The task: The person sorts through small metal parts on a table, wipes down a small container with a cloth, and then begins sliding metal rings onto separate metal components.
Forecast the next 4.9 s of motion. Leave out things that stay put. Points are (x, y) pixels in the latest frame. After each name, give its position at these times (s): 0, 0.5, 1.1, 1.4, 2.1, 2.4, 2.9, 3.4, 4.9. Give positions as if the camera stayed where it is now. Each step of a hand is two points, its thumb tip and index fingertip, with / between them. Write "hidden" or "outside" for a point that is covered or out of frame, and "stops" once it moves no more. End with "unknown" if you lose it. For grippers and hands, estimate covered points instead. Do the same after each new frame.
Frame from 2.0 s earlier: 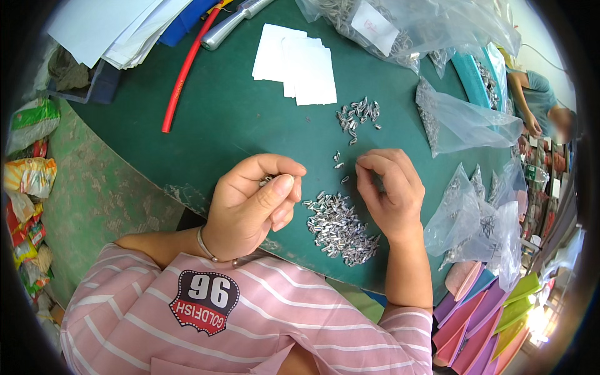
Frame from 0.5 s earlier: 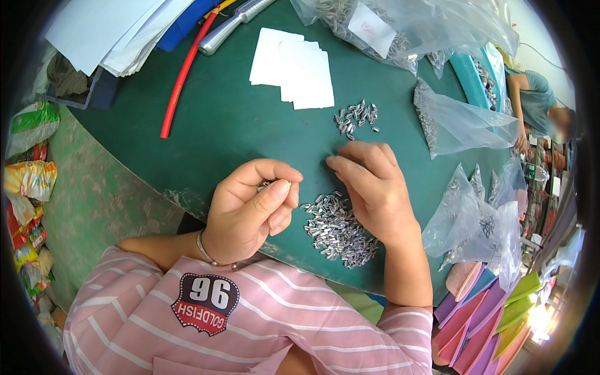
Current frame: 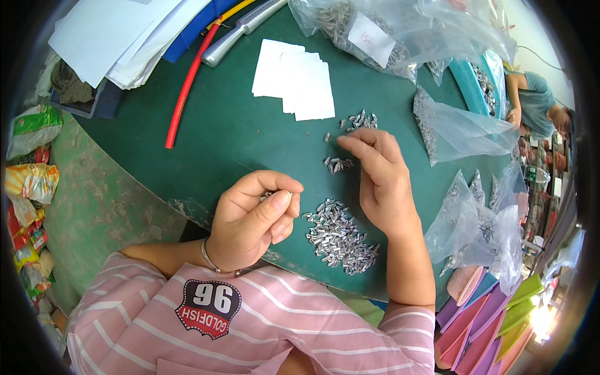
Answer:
handful of small metal parts: (267, 195) (281, 201) (279, 201) hidden hidden hidden hidden hidden hidden
right hand: (362, 167)/(344, 142) (365, 176)/(365, 165) (361, 176)/(363, 166) (355, 193)/(356, 183) (368, 173)/(368, 162) (351, 195)/(354, 188) (360, 196)/(360, 189) (365, 196)/(362, 189) (360, 211)/(354, 200)

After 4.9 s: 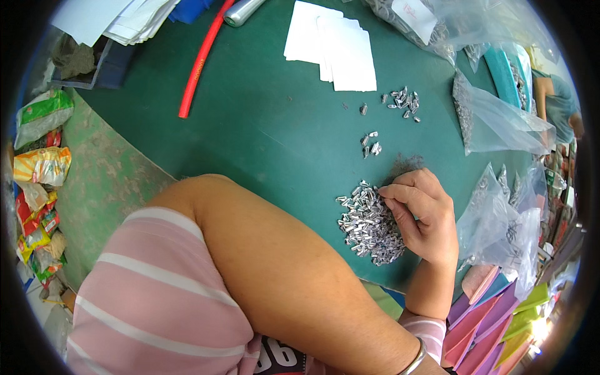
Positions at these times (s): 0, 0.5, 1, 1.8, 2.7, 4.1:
right hand: (395, 198)/(392, 186) (401, 168)/(405, 153) (391, 187)/(393, 181) (394, 162)/(396, 156) (407, 165)/(404, 153) (391, 147)/(392, 137)

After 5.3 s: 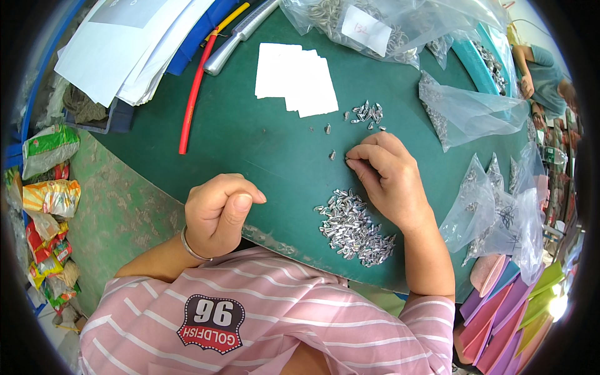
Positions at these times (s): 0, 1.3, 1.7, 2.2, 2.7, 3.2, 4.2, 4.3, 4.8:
small silver metal part: (347, 160) (294, 204) (285, 170) hidden hidden hidden hidden hidden hidden
small silver metal part: (332, 156) (332, 156) (334, 158) (354, 199) hidden hidden hidden hidden hidden
small silver metal part: (327, 128) (327, 128) (327, 128) (327, 128) (327, 128) (327, 128) (323, 153) (322, 155) (351, 188)
right hand: (356, 162)/(356, 154) (327, 203)/(318, 202) (349, 160)/(345, 154) (356, 204)/(379, 202) (361, 201)/(362, 198) (348, 162)/(351, 156) (331, 162)/(332, 156) (330, 161)/(328, 154) (344, 197)/(356, 182)

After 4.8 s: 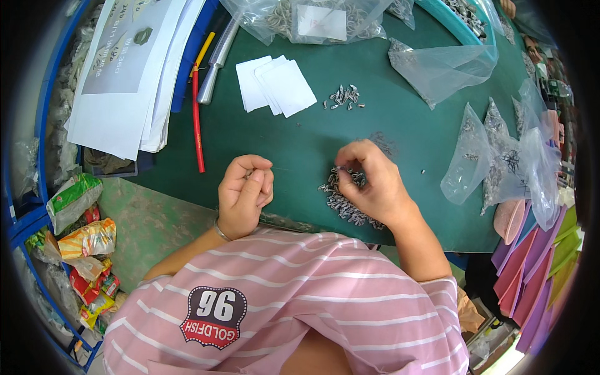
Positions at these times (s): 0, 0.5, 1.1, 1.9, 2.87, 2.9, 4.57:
small cluster of metal parts: (344, 97) (328, 114) (319, 137) stops
right hand: (341, 174)/(345, 160) (354, 118)/(334, 98) (372, 133)/(364, 124) (364, 131)/(357, 126) (352, 144)/(346, 138) (352, 145)/(347, 139) (363, 138)/(361, 132)

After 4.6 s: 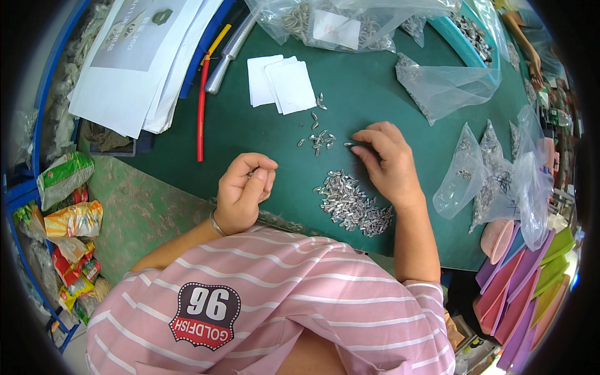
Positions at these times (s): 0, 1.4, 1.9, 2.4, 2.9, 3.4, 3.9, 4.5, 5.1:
small silver metal part: (348, 143) (339, 153) (338, 156) hidden hidden hidden hidden hidden hidden
right hand: (363, 145)/(361, 139) (356, 149)/(357, 142) (344, 158)/(347, 153) (339, 148)/(337, 143) (352, 146)/(352, 140) (342, 142)/(340, 133) (347, 141)/(347, 135) (349, 149)/(350, 146) (343, 152)/(340, 148)

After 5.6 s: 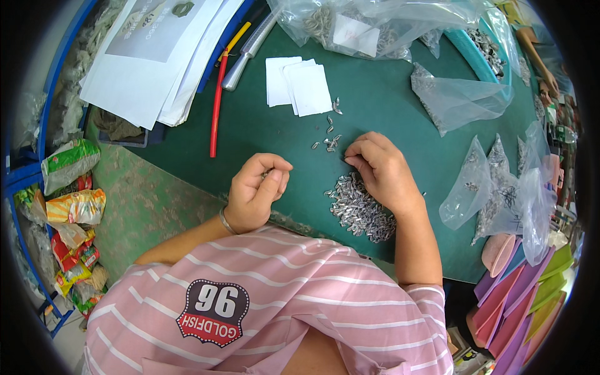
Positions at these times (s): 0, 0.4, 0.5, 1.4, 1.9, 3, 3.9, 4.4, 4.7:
right hand: (353, 160)/(354, 155) (352, 166)/(352, 162) (352, 167)/(352, 164) (360, 151)/(358, 146) (369, 158)/(351, 146) (360, 154)/(353, 147) (358, 153)/(359, 148) (339, 160)/(337, 155) (358, 159)/(353, 152)

